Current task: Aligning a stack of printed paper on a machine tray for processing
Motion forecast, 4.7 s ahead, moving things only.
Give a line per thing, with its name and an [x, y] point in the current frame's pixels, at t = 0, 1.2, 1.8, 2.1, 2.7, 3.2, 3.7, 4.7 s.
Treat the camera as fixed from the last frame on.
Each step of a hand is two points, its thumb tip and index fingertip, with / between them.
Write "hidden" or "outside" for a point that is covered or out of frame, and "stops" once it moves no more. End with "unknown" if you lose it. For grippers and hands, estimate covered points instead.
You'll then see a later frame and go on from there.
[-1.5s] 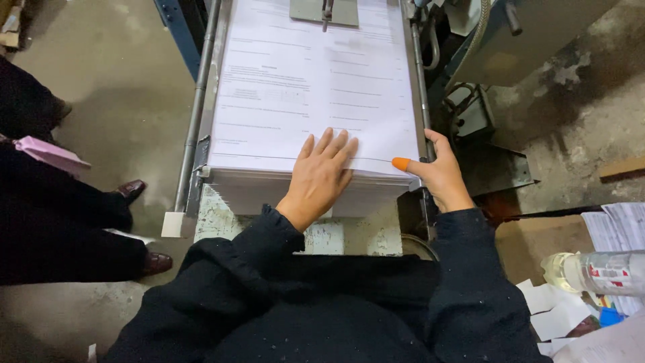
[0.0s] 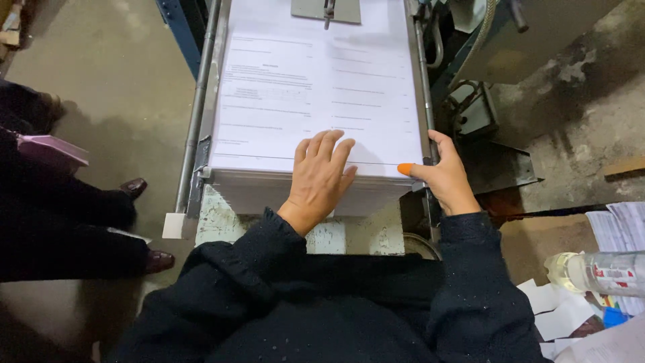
left hand: [352, 168]/[351, 141] [346, 167]/[346, 150] [352, 177]/[349, 147] [348, 169]/[349, 145] [346, 168]/[349, 154] [348, 168]/[348, 161] [359, 179]/[349, 148] [348, 169]/[349, 153]

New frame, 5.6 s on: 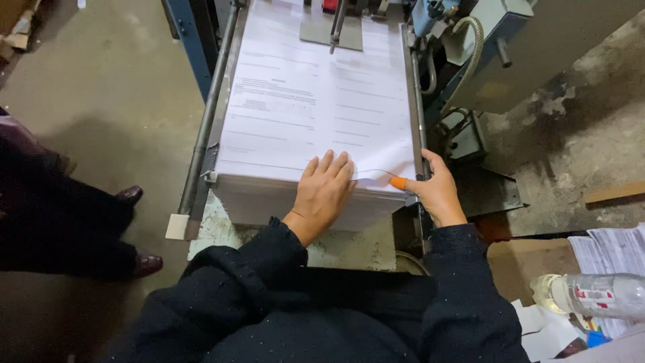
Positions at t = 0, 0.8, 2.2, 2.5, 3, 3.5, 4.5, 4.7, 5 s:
right hand: [393, 182]/[423, 149] [405, 186]/[429, 149] [401, 182]/[430, 152] [406, 184]/[434, 151] [401, 186]/[428, 151] stops

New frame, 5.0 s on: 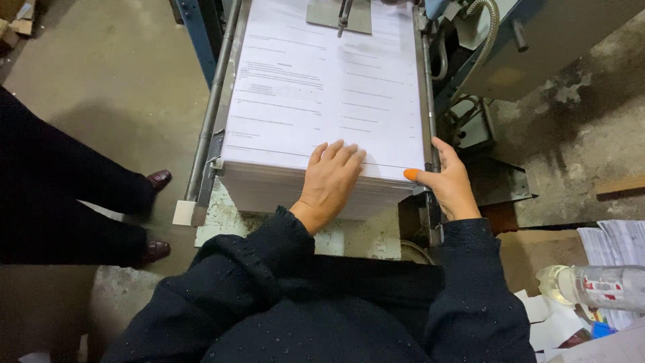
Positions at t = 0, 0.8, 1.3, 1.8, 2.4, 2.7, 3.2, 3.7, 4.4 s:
stack of printed white paper sheets: [328, 81] [327, 81] [327, 81] [325, 81] [326, 82] [329, 83] [335, 81] [344, 82] [333, 82]
left hand: [361, 169]/[363, 154] [358, 170]/[366, 142] [360, 168]/[365, 147] [371, 175]/[361, 162] [357, 167]/[357, 164] [357, 169]/[369, 150] [361, 168]/[363, 157] [352, 180]/[369, 157] [347, 190]/[359, 156]
right hand: [404, 175]/[433, 139] [404, 171]/[437, 139] [406, 173]/[438, 141] [399, 172]/[433, 141] [406, 167]/[437, 143] [410, 168]/[439, 143] [409, 176]/[438, 141] [424, 171]/[438, 128] [421, 168]/[410, 143]

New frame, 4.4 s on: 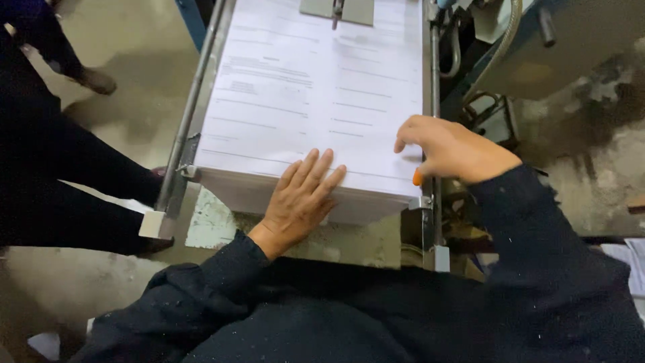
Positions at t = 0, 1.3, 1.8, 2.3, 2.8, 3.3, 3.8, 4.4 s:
left hand: [334, 203]/[345, 168] [328, 210]/[341, 176] [328, 217]/[344, 183] [329, 213]/[339, 177] [331, 218]/[343, 182] [328, 215]/[341, 179] [329, 220]/[343, 185] [328, 219]/[345, 184]

